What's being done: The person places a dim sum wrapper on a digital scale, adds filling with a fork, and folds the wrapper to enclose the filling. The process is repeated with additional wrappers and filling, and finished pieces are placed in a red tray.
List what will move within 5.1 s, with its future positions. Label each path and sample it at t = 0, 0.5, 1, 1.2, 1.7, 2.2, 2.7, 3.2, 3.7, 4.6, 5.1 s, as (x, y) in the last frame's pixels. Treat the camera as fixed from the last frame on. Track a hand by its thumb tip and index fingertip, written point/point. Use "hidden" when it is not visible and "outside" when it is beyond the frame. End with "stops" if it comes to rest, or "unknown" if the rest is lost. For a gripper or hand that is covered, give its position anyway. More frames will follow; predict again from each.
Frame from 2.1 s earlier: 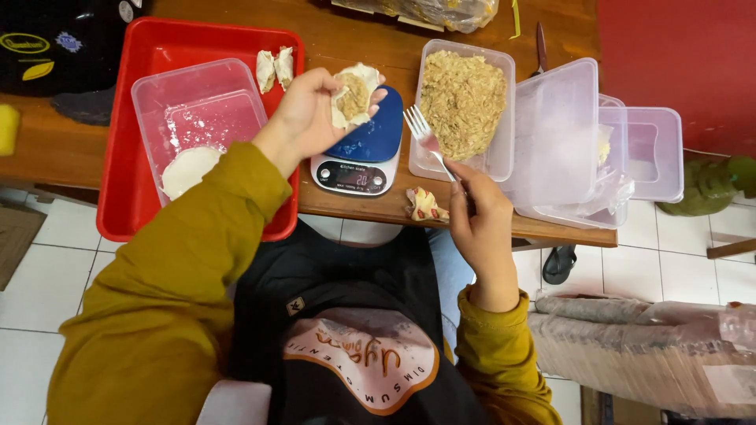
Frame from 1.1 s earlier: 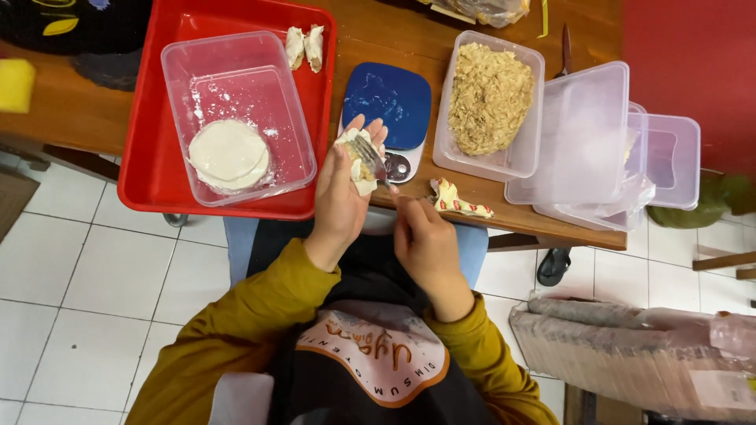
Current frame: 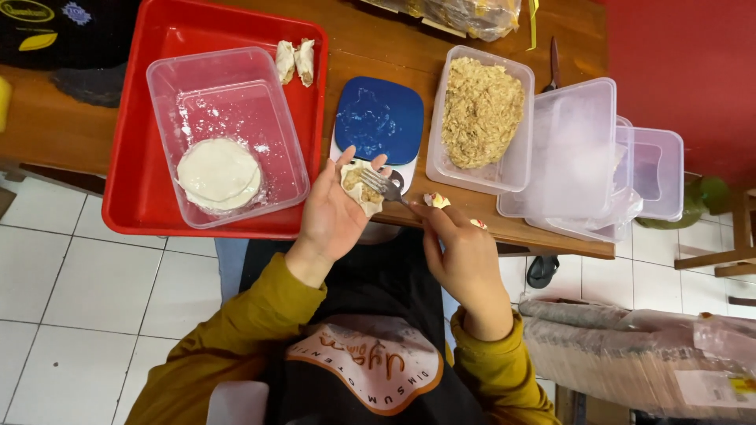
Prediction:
metal fork: (400, 199) (391, 200) (388, 201) (392, 199) (402, 203) (410, 200) (377, 207) (391, 210) (389, 202) (408, 211) (426, 205)
left hand: (326, 161)/(352, 147) (326, 159)/(355, 146) (329, 162)/(361, 149) (332, 161)/(363, 148) (344, 160)/(369, 147) (335, 157)/(362, 140) (333, 160)/(360, 146) (335, 160)/(364, 145) (330, 155)/(360, 135) (351, 159)/(378, 143) (347, 155)/(372, 137)
right hand: (428, 225)/(414, 214) (414, 233)/(402, 220) (411, 234)/(400, 222) (423, 236)/(410, 226) (436, 240)/(423, 227) (443, 231)/(433, 220) (391, 228)/(384, 218) (427, 232)/(422, 229) (408, 232)/(402, 217) (423, 230)/(416, 222) (459, 236)/(449, 220)

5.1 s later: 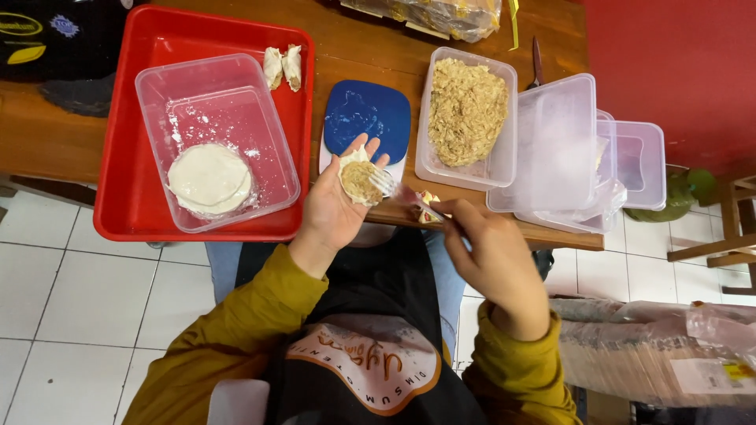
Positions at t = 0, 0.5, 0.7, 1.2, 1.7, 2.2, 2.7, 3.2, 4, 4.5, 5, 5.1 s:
dim sum wrapper with filling: (360, 178) (364, 180) (367, 178) (381, 184) (376, 187) (366, 192) (374, 196) (383, 189) (386, 193) (384, 189) (381, 186) (379, 185)
metal fork: (415, 201) (406, 197) (427, 193) (479, 154) (487, 162) stops
mayonnaise squeeze packet: (430, 208) (430, 208) (430, 208) (430, 208) (434, 201) (458, 197) (453, 198) (420, 194) (410, 195) (412, 198) stops
left hand: (336, 155)/(361, 137) (337, 157)/(362, 137) (336, 156)/(361, 137) (350, 161)/(381, 145) (348, 166)/(377, 150) (337, 170)/(366, 153) (346, 175)/(376, 157) (360, 173)/(388, 148) (369, 181)/(393, 155) (364, 175)/(389, 150) (355, 169)/(382, 147) (353, 168)/(380, 147)
right hand: (448, 230)/(437, 214) (432, 228)/(421, 208) (460, 222)/(451, 211) (493, 171)/(487, 162) (424, 231)/(442, 194) (440, 214)/(444, 199) (460, 187)/(438, 204) (422, 176)/(410, 206) (412, 179)/(408, 209) (410, 182)/(407, 208) (408, 190)/(406, 209) (405, 191)/(403, 207)

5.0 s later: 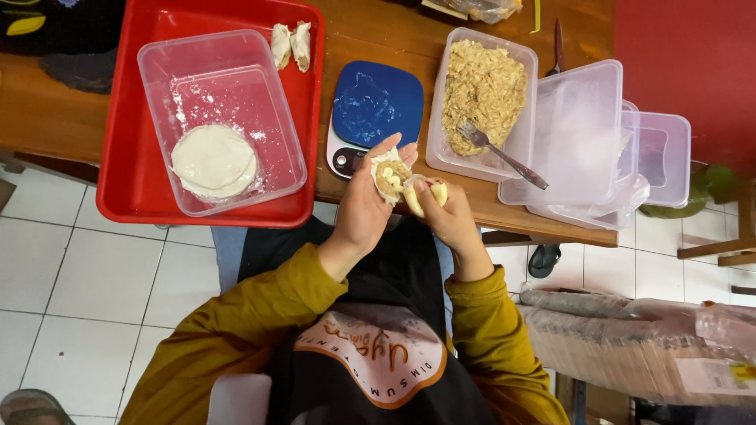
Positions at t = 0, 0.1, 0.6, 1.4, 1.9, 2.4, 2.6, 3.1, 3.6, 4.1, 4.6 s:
dim sum wrapper with filling: (391, 177) (389, 175) (379, 164) (410, 174) (390, 176) (383, 179) (377, 176) (391, 189) (423, 187) (420, 194) (333, 144)
mayonnaise squeeze packet: (424, 195) (424, 195) (441, 181) (453, 189) stops
left hand: (365, 158)/(394, 136) (363, 157)/(392, 135) (345, 145)/(372, 124) (378, 155)/(412, 129) (375, 165)/(393, 134) (364, 170)/(388, 139) (360, 174)/(383, 145) (377, 189)/(407, 156) (426, 222)/(414, 167) (427, 211)/(420, 158) (335, 165)/(322, 117)
right hand: (419, 182)/(416, 201) (416, 183)/(414, 199) (437, 194)/(449, 189) (449, 202)/(426, 145) (379, 240)/(398, 169) (383, 232)/(395, 168) (367, 239)/(373, 182) (391, 207)/(389, 180) (411, 200)/(429, 175) (406, 200)/(426, 178) (340, 159)/(353, 138)

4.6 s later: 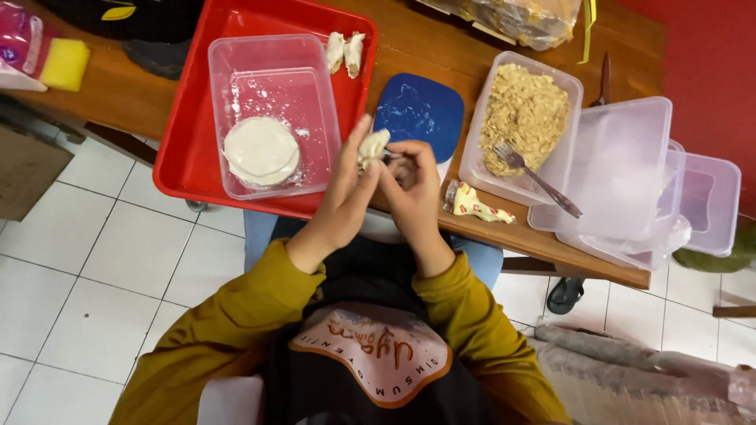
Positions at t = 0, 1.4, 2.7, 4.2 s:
dim sum wrapper with filling: (373, 148) (310, 37) (304, 46) (304, 46)
clear plastic wrapper tub: (273, 116) (233, 104) (229, 111) (243, 110)
bunch of round white wrappers: (260, 149) (260, 149) (260, 149) (238, 147)
left hand: (374, 166)/(367, 120) (302, 132)/(314, 132) (190, 143)/(179, 123) (165, 145)/(151, 112)
right hand: (377, 162)/(393, 144) (303, 32)/(316, 4) (238, 123)/(234, 109) (227, 143)/(216, 124)

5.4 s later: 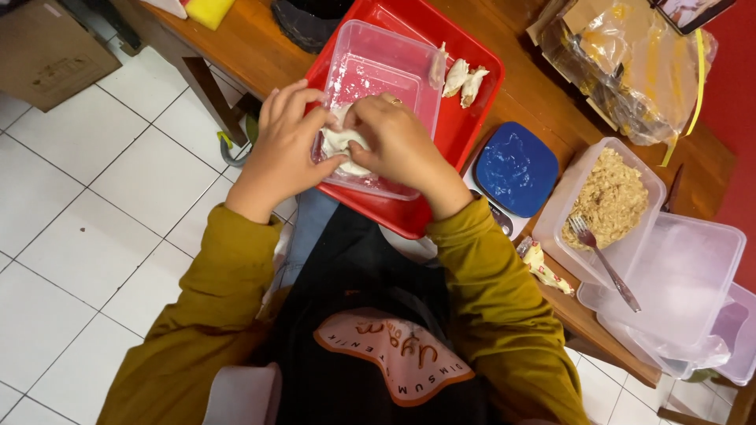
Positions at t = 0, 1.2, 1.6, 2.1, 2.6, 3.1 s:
bunch of round white wrappers: (343, 144) (401, 69) (438, 162) (508, 184) (552, 234) (571, 249)
left hand: (347, 162)/(330, 136) (345, 105)/(335, 58) (425, 158)/(427, 130) (489, 207)/(499, 176) (529, 265)/(562, 238) (544, 263)/(541, 246)
right hand: (353, 148)/(350, 130) (410, 76)/(415, 68) (451, 160)/(450, 144) (502, 197)/(503, 197) (532, 240)/(539, 243) (547, 265)/(553, 269)

